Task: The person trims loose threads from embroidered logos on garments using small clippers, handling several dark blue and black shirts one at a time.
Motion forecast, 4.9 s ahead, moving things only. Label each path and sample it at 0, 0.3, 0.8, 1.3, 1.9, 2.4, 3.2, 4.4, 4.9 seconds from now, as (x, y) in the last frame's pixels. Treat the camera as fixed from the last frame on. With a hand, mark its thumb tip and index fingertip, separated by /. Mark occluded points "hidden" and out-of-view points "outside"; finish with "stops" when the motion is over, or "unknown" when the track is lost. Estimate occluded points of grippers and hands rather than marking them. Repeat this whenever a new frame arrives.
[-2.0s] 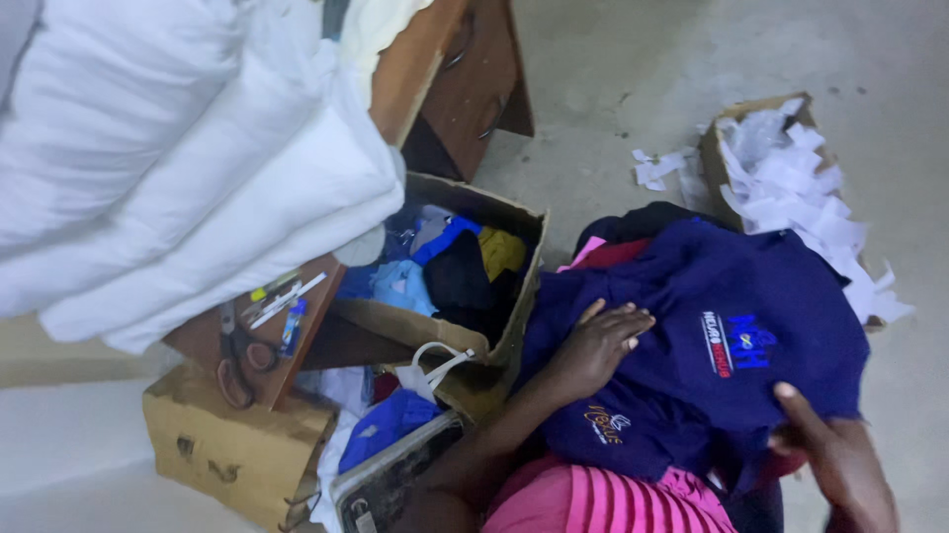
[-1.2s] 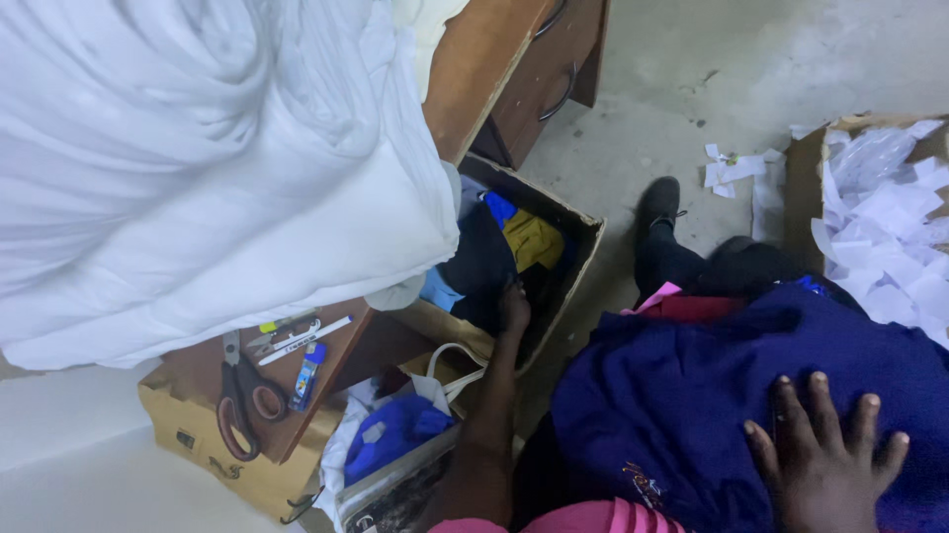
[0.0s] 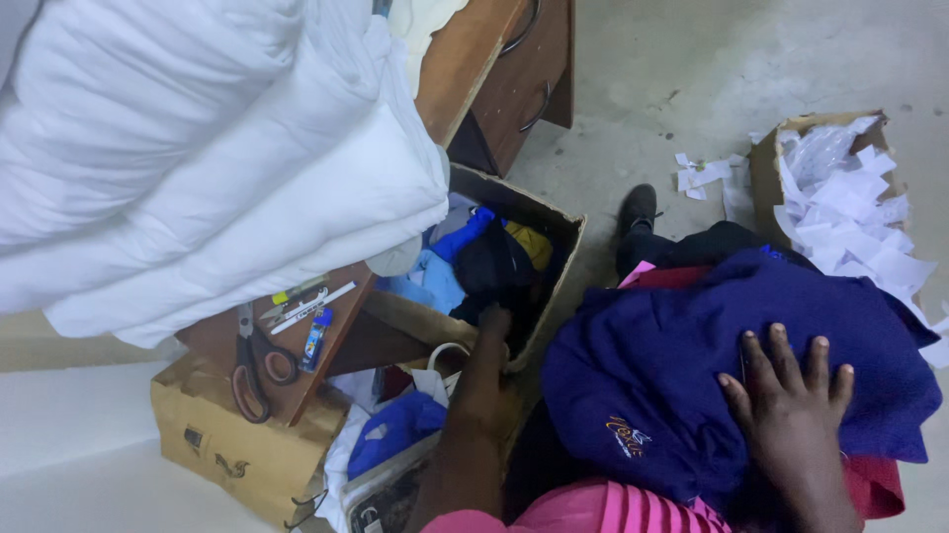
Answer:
black embroidered shirt: (486, 301) (491, 289) (491, 269) (813, 378) (814, 390) (801, 393) (860, 407) (823, 387) (822, 388)
small pink thread clippers: hidden hidden hidden hidden (695, 407) (716, 399) (742, 466) (807, 504) (808, 509)
left hand: (509, 310)/(505, 309) (506, 306)/(504, 305) (458, 283)/(470, 283) (746, 513)/(763, 528) (722, 422)/(719, 371) (720, 420)/(730, 381) (763, 490)/(767, 432) (801, 520)/(813, 486) (797, 524)/(818, 494)
right hand: (724, 384)/(749, 336) (723, 372)/(747, 326) (718, 374)/(740, 330) (872, 435)/(800, 393) (833, 447)/(911, 433) (752, 434)/(757, 439) (776, 470)/(757, 432) (749, 470)/(794, 439) (754, 467)/(797, 440)

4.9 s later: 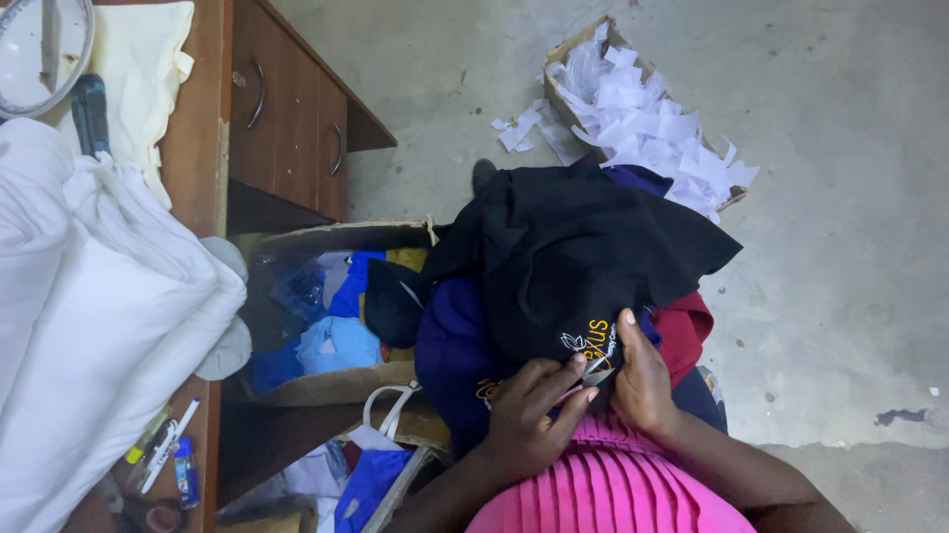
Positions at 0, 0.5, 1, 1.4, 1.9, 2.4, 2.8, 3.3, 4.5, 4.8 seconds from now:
small pink thread clippers: (587, 375) (594, 371) (597, 368) (597, 372) (584, 378) (570, 369) (590, 385) (572, 360) stops
left hand: (591, 391)/(582, 360) (595, 389)/(589, 364) (594, 382)/(592, 359) (597, 387)/(593, 361) (592, 388)/(581, 358) (584, 382)/(574, 357) (583, 402)/(586, 376) (573, 374)/(560, 357) (575, 374)/(568, 358) (576, 370)/(568, 347)
right hand: (610, 356)/(625, 316) (619, 358)/(626, 319) (610, 363)/(626, 315) (623, 356)/(628, 318) (607, 364)/(623, 317) (606, 371)/(622, 324) (608, 386)/(616, 325) (615, 314)/(587, 322) (612, 319)/(609, 346) (610, 319)/(597, 331)

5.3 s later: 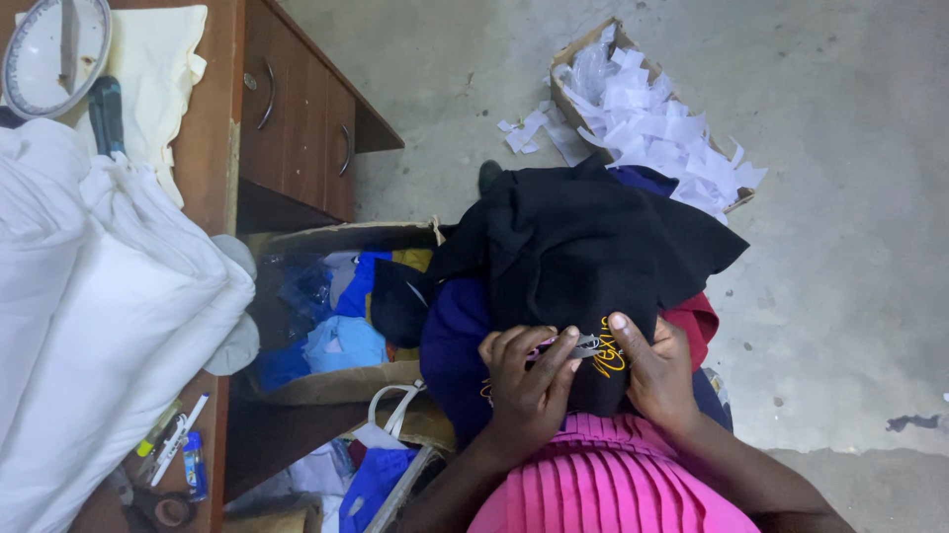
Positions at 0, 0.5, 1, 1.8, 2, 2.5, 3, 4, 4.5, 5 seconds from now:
black embroidered shirt: (587, 271) (586, 270) (585, 271) (586, 277) (586, 272) (586, 271) (585, 271) (587, 275) (598, 280) (585, 300)
small pink thread clippers: (575, 348) (577, 348) (574, 348) (572, 352) (573, 346) (578, 347) (583, 346) (523, 337) (460, 315) (455, 292)
left hand: (572, 359)/(574, 335) (574, 359)/(575, 333) (573, 346)/(575, 335) (567, 350)/(568, 340) (567, 354)/(566, 332) (575, 356)/(576, 331) (579, 353)/(580, 334) (533, 346)/(540, 324) (473, 308)/(461, 272) (474, 283)/(466, 236)
right hand: (615, 320)/(608, 337) (616, 319)/(610, 340) (611, 321)/(602, 339) (615, 326)/(605, 338) (630, 322)/(607, 318) (635, 324)/(621, 347) (636, 325)/(639, 363) (647, 292)/(621, 293) (665, 374)/(635, 354) (551, 422)/(541, 433)

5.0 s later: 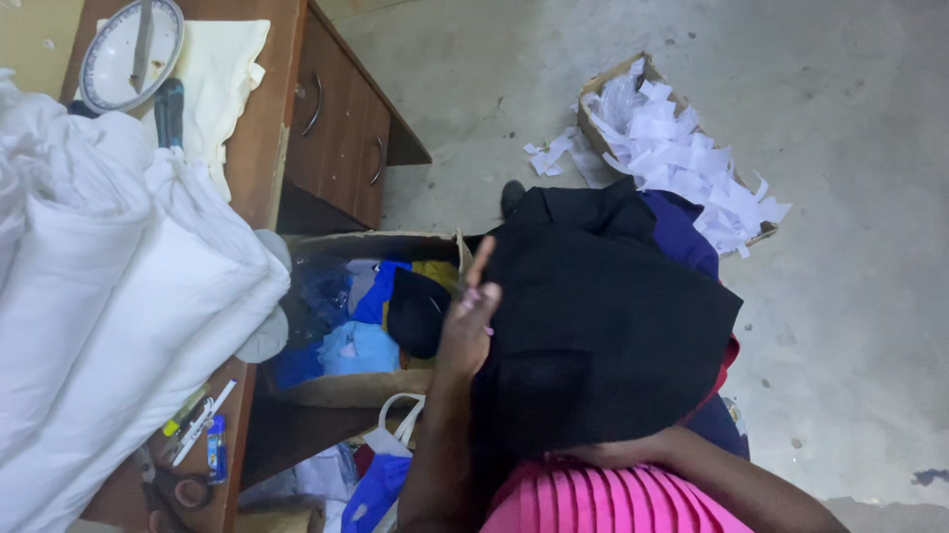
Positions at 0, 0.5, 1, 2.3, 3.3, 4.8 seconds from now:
black embroidered shirt: (601, 318) (503, 308) (564, 321) (623, 348) (621, 313) (639, 341)
small pink thread clippers: (476, 303) (390, 282) (619, 449) (539, 322) hidden (579, 351)
left hand: (495, 296)/(488, 251) (449, 281)/(439, 251) (602, 441)/(650, 454) (570, 318)/(557, 301) (675, 372)/(688, 356) (588, 356)/(577, 331)
right hand: (564, 434)/(553, 446) (672, 380)/(629, 368) (662, 331)/(662, 291) (683, 348)/(671, 332) (690, 326)/(635, 334) (671, 341)/(620, 328)

